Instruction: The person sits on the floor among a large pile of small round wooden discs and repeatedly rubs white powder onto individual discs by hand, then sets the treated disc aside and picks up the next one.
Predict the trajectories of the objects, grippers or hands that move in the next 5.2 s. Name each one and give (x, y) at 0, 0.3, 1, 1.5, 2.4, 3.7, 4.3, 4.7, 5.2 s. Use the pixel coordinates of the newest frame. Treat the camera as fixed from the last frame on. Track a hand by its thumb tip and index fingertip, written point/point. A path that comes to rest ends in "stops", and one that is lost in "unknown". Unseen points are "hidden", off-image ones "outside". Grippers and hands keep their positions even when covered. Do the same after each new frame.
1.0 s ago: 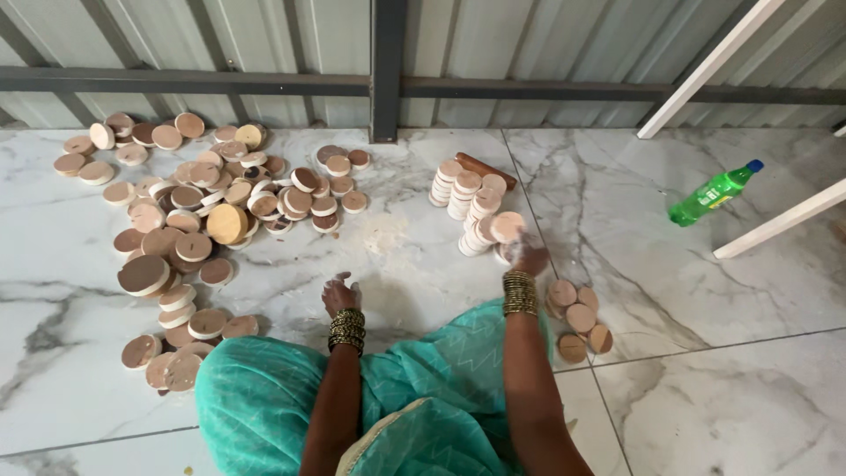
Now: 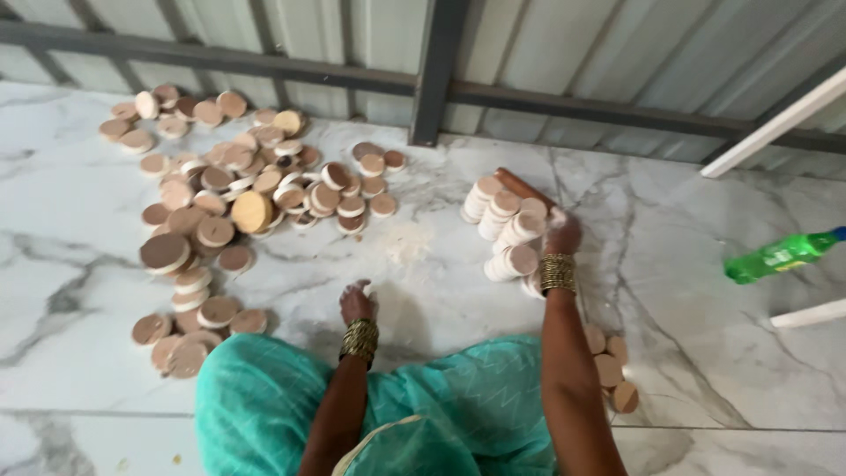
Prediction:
round wooden disc: (249, 323) (249, 323) (249, 323) (249, 323) (249, 323) (321, 305) (387, 275) (390, 285) (385, 289)
small dark scraper: hidden hidden (390, 298) (404, 282) (411, 293) (340, 325) (426, 258) (437, 257) (404, 276)
round wooden disc: (151, 328) (151, 328) (151, 328) (151, 328) (172, 309) hidden hidden hidden hidden
powder-speckled wooden disc: (186, 358) (186, 358) (186, 358) (186, 358) (231, 329) (282, 264) stops
left hand: (375, 289)/(368, 276) (374, 277)/(366, 264) (262, 234)/(257, 225) (271, 256)/(229, 256) (189, 313)/(180, 305) (288, 312)/(283, 281) (381, 242)/(390, 245) (385, 258)/(400, 261) (389, 258)/(398, 266)
right hand: (556, 199)/(558, 194) (474, 234)/(477, 228) (381, 287)/(386, 292) (407, 278)/(408, 261) (409, 296)/(415, 287) (343, 321)/(343, 312) (402, 274)/(414, 256) (436, 267)/(437, 255) (402, 284)/(398, 262)

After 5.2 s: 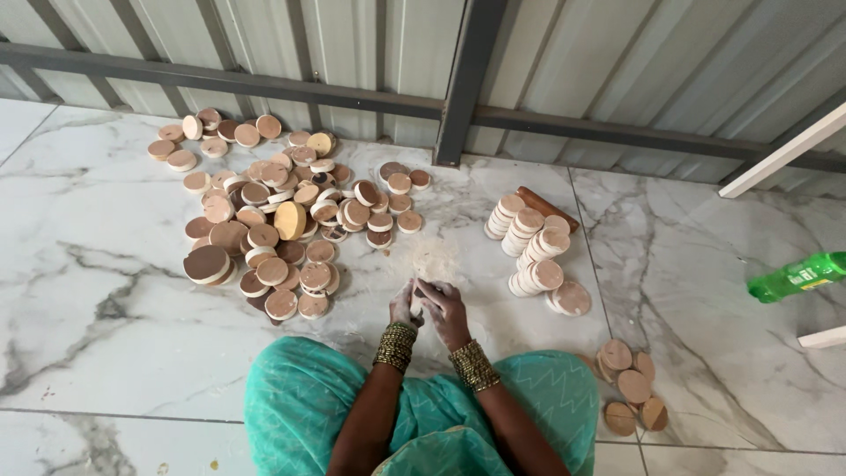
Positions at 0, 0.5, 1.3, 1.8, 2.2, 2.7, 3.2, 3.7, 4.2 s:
left hand: (411, 274)/(420, 282) (410, 268)/(424, 273) (407, 275)/(419, 278) (411, 274)/(421, 283) (401, 274)/(411, 278) (404, 274)/(413, 276) (405, 272)/(415, 274) (397, 269)/(410, 268) (404, 268)/(415, 266)
right hand: (425, 300)/(422, 277) (425, 303)/(417, 292) (423, 314)/(415, 292) (425, 297)/(419, 279) (423, 313)/(416, 288) (423, 291)/(419, 271) (423, 278)/(421, 265) (420, 291)/(418, 270) (413, 304)/(413, 281)

